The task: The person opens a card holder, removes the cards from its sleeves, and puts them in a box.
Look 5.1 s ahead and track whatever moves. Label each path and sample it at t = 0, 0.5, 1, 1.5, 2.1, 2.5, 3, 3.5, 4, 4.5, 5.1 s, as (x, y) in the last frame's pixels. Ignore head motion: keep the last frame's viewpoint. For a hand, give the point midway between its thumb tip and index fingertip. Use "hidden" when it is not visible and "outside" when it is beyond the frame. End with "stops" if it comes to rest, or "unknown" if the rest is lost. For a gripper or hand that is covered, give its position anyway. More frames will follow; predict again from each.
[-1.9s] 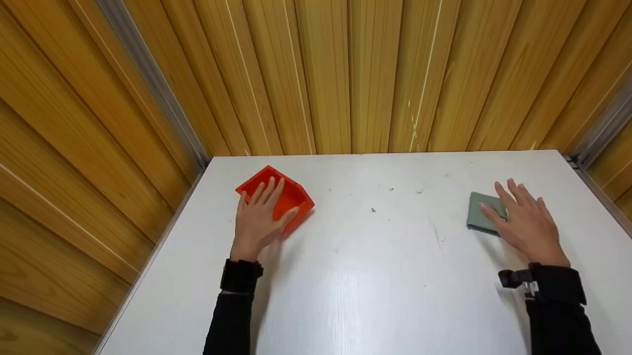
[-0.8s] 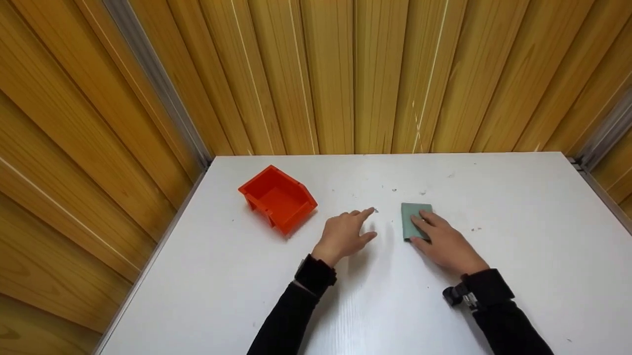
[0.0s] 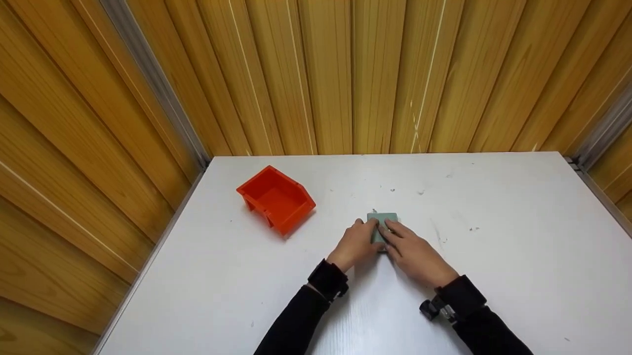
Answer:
green card holder: (383, 230) (383, 229) (381, 229) (386, 231) (387, 231) (386, 231) (384, 233) (380, 234) (376, 237) (375, 235) (370, 237)
left hand: (388, 238) (382, 231) (381, 231) (388, 230) (392, 228) (389, 229) (386, 229) (378, 229) (368, 228) (390, 239) (351, 224)
right hand: (389, 240) (391, 238) (391, 233) (399, 235) (398, 237) (398, 237) (403, 238) (415, 241) (418, 242) stops

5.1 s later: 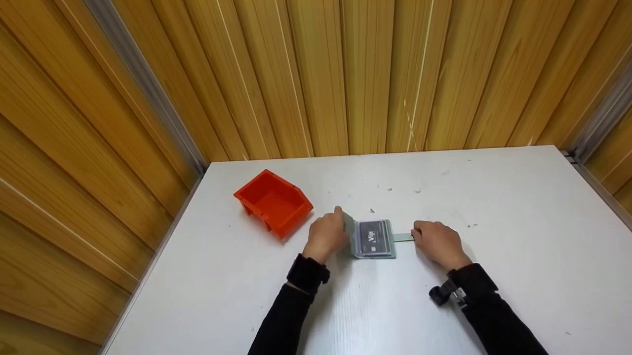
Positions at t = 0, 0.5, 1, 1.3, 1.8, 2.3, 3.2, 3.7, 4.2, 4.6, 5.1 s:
black VIP card: (372, 238) (385, 236) stops
left hand: (348, 225) (351, 238) (351, 237) (355, 239) (378, 241) stops
right hand: (421, 240) (436, 236) (409, 229) (401, 237) stops

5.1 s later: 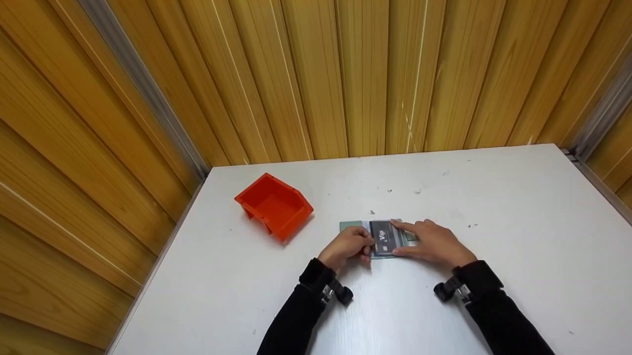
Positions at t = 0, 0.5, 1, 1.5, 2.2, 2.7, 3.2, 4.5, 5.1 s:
black VIP card: (382, 238) (372, 236) (356, 228) (299, 190) (273, 197) (276, 201) (284, 211) stops
left hand: (379, 245) (368, 244) (350, 235) (300, 201) (279, 213) (280, 215) (276, 214) (382, 235) (362, 240)
right hand: (398, 240) (398, 241) (398, 241) (398, 241) (398, 240) (398, 241) (398, 241) (387, 248) (391, 241)

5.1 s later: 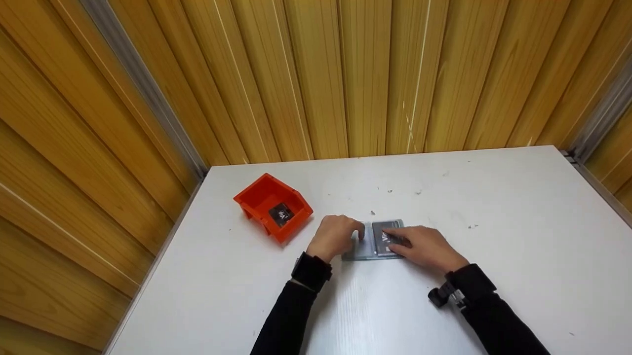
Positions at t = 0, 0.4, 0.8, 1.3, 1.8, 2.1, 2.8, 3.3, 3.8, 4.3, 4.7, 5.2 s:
black VIP card: (387, 238) (387, 238) (387, 238) (386, 238) (383, 237) (374, 238) (328, 199) (274, 192) (281, 208) (283, 212) (284, 213) (280, 217)
left hand: (362, 241) (370, 242) (379, 245) (382, 248) (378, 246) (369, 246) (326, 210) (280, 205) (280, 218) (276, 219) (277, 213) (350, 221)

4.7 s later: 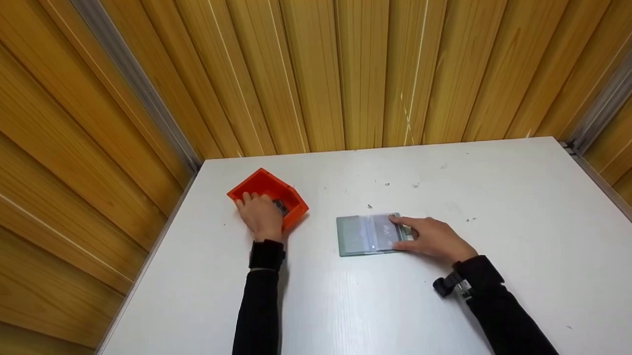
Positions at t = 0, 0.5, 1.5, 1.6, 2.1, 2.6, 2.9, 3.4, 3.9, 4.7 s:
left hand: (272, 208) (347, 215) (373, 234) (376, 233) (383, 234) (384, 231) (383, 231) (388, 241) (387, 242) (377, 239)

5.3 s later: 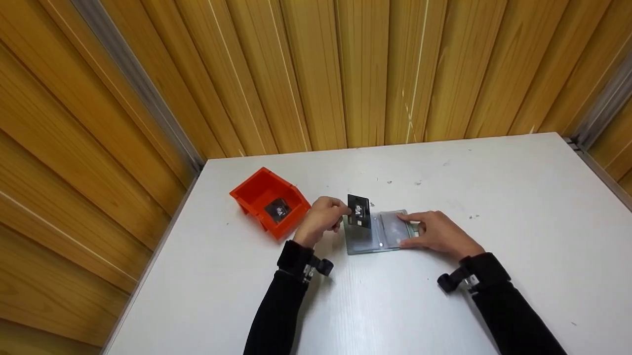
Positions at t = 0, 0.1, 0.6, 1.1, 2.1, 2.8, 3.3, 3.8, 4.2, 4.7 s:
black VIP card: (358, 211) (352, 199) (275, 183) (279, 203) (285, 209) (277, 211) stops
left hand: (355, 215) (349, 206) (275, 188) (274, 207) (276, 196) (377, 242) (381, 231) (367, 219) (370, 228) (388, 236)

